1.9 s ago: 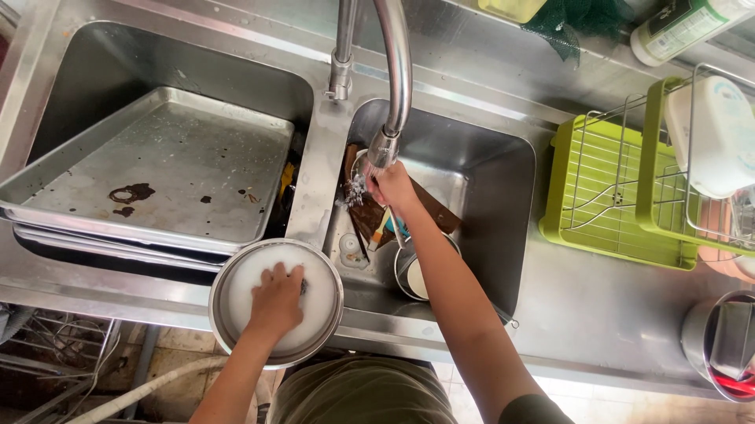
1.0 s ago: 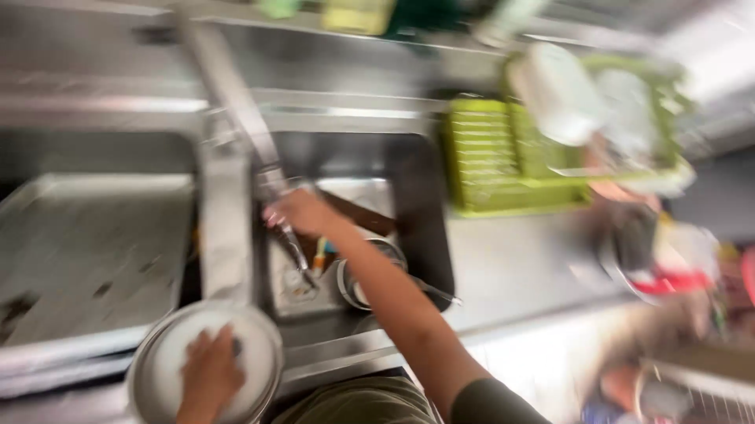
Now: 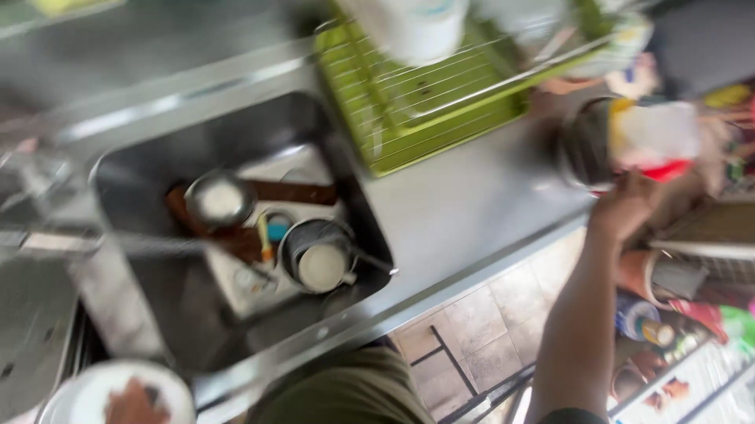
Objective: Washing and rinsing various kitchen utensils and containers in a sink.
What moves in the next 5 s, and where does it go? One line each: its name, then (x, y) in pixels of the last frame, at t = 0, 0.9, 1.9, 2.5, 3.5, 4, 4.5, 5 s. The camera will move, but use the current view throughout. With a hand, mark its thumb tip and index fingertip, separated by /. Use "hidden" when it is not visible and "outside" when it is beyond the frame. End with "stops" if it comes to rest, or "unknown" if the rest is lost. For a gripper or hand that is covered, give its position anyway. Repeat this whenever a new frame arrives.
white ceramic mug: (323, 267) (323, 267) (321, 260) (320, 264) (239, 247) (132, 216) (133, 205) (137, 189)
steel wool scrubber: (152, 397) (119, 394) hidden outside hidden hidden hidden hidden
left hand: (163, 416)/(145, 395) (136, 395)/(112, 383) (111, 175)/(123, 168) (130, 185)/(133, 183) (135, 197)/(142, 194) (112, 204)/(80, 184) (122, 201)/(99, 176) (129, 190)/(125, 189)
right hand: (623, 183)/(626, 169) (293, 278)/(293, 272) (337, 280)/(333, 274) (334, 275)/(325, 266) (251, 224)/(254, 242) (162, 184)/(142, 207) (167, 182)/(145, 206) (153, 171)/(105, 197)

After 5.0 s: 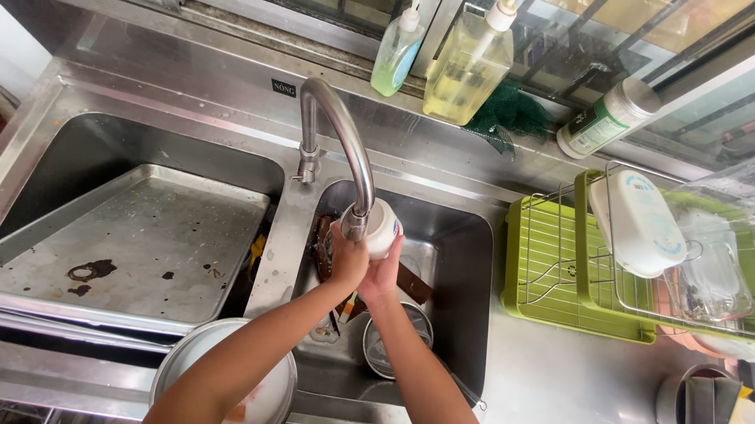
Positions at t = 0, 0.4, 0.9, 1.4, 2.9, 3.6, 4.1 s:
white ceramic mug: (375, 228) (349, 242) (367, 250) (359, 252) (366, 238) (349, 231) (368, 242)
left hand: (359, 220)/(350, 216) (346, 213)/(354, 219) (370, 261)/(363, 259) (365, 251)/(363, 242) (359, 230)/(358, 236) (348, 223)/(347, 230) (372, 252)/(378, 234)
right hand: (401, 229)/(363, 224) (373, 231)/(352, 239) (395, 236)/(359, 232) (387, 237)/(353, 234) (373, 233)/(368, 228) (362, 217)/(353, 225) (400, 236)/(367, 227)

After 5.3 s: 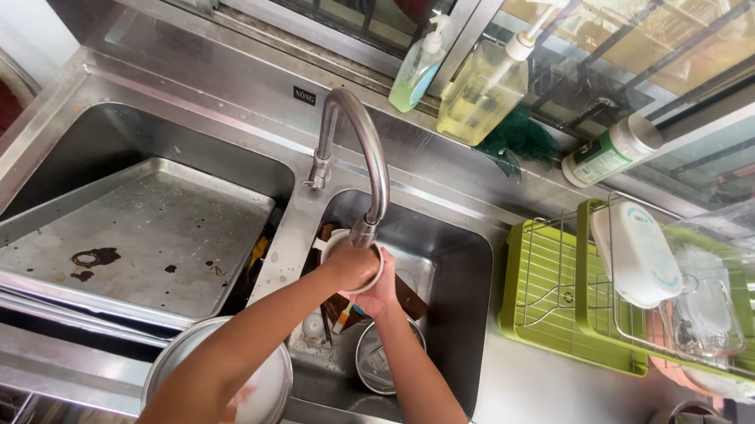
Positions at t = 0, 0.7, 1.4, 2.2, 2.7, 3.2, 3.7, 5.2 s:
white ceramic mug: (353, 261) (356, 274) (360, 273) (363, 274) (362, 271) (375, 257) (417, 242) (369, 255)
left hand: (372, 261)/(367, 262) (352, 247)/(353, 247) (361, 246)/(359, 237) (361, 247)/(357, 240) (359, 250)/(356, 242) (376, 264)/(375, 256) (370, 241)/(364, 230) (375, 261)/(376, 249)
right hand: (382, 244)/(343, 250) (382, 251)/(340, 263) (388, 251)/(347, 258) (386, 252)/(344, 261) (384, 250)/(343, 260) (398, 244)/(367, 240) (398, 249)/(442, 223) (397, 242)/(362, 236)

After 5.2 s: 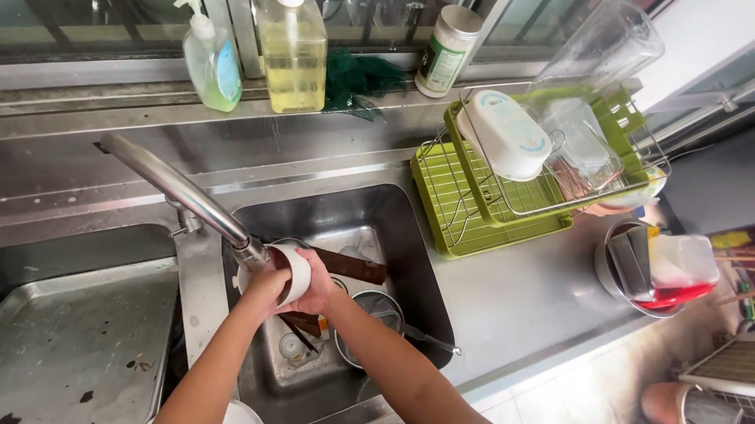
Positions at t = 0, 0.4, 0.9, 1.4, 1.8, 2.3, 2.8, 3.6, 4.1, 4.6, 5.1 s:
white ceramic mug: (287, 274) (285, 279) (286, 275) (352, 279) (406, 288) (261, 273) (253, 268) (495, 241) (465, 214) (477, 217) (477, 217)
faucet spray head: (251, 253) (251, 253) (251, 253) (251, 253) (251, 253) (251, 253) (251, 253) (251, 253) (251, 253) (263, 242) (281, 263)
steel kitchen knife: (422, 337) (422, 337) (422, 337) (422, 337) (422, 337) (422, 337) (422, 337) (422, 337) (422, 337) (409, 331) (349, 313)
left hand: (298, 276)/(295, 262) (295, 272)/(287, 256) (294, 282)/(286, 266) (263, 299)/(261, 297) (264, 247)/(264, 246) (272, 265)/(269, 263) (276, 272)/(271, 262) (248, 266)/(247, 265) (249, 273)/(247, 274) (273, 241)/(267, 226) (279, 251)/(287, 252)
right hand: (303, 248)/(268, 262) (299, 250)/(268, 263) (296, 253)/(264, 267) (338, 302)/(353, 251) (425, 274)/(407, 262) (284, 250)/(247, 263) (275, 244)/(235, 257) (468, 249)/(497, 216) (448, 241)/(475, 219) (428, 338)/(428, 337) (339, 295)/(335, 298)

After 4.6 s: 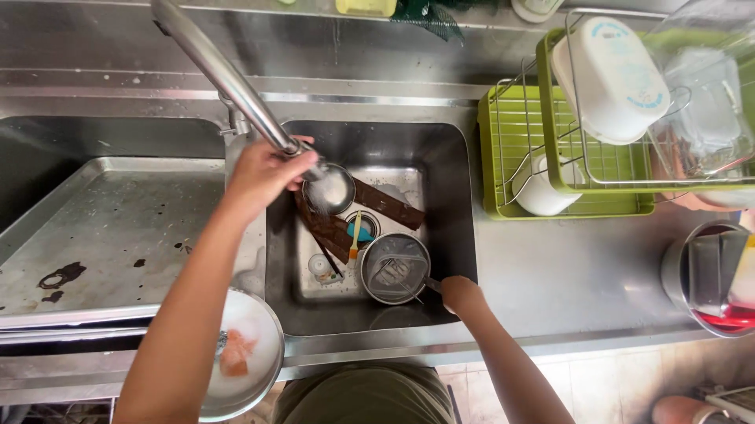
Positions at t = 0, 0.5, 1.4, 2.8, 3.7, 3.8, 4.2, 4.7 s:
faucet spray head: (302, 160) (316, 186) (308, 184) (310, 174) (309, 184) (307, 183) (309, 181) (311, 187)
steel kitchen knife: (434, 285) (377, 252) (371, 249) (608, 180) (584, 183) stops
left hand: (312, 162)/(309, 143) (316, 173)/(324, 176) (313, 171)/(314, 177) (314, 167)/(316, 158) (315, 180)/(315, 175) (315, 179)/(316, 174) (317, 178)/(317, 174) (317, 182)/(321, 178)
right hand: (451, 295)/(452, 293) (371, 231)/(367, 234) (379, 268)/(367, 249) (604, 230)/(617, 209) (392, 276)/(391, 265) (396, 274)/(390, 264) (407, 289)/(408, 279) (397, 287)/(401, 287)

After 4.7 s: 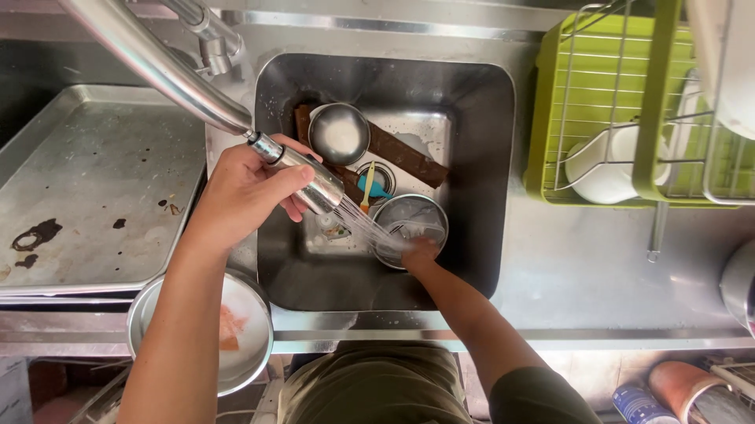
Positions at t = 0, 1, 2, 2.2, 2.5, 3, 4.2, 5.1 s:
faucet spray head: (301, 174) (281, 181) (272, 149) (278, 153) (279, 164) (272, 167) (313, 203) (311, 218)
wire mixer beaters: (403, 237) (355, 221) (719, 227) (701, 197) (674, 202) (673, 179) stops
clear plastic lid: (409, 234) (409, 234) (409, 234) (409, 234) (409, 234) (395, 231) (328, 241) (328, 241)
left hand: (308, 169)/(315, 161) (290, 164)/(288, 162) (287, 143)/(287, 134) (287, 144)/(288, 133) (283, 157)/(281, 139) (279, 163)/(276, 148) (312, 181)/(318, 186) (317, 200)/(324, 198)
right hand: (408, 251)/(412, 250) (377, 226)/(386, 223) (685, 241)/(685, 246) (672, 200)/(674, 202) (592, 214)/(601, 215) (410, 213)/(400, 211) (384, 256)/(384, 253) (394, 247)/(419, 230)

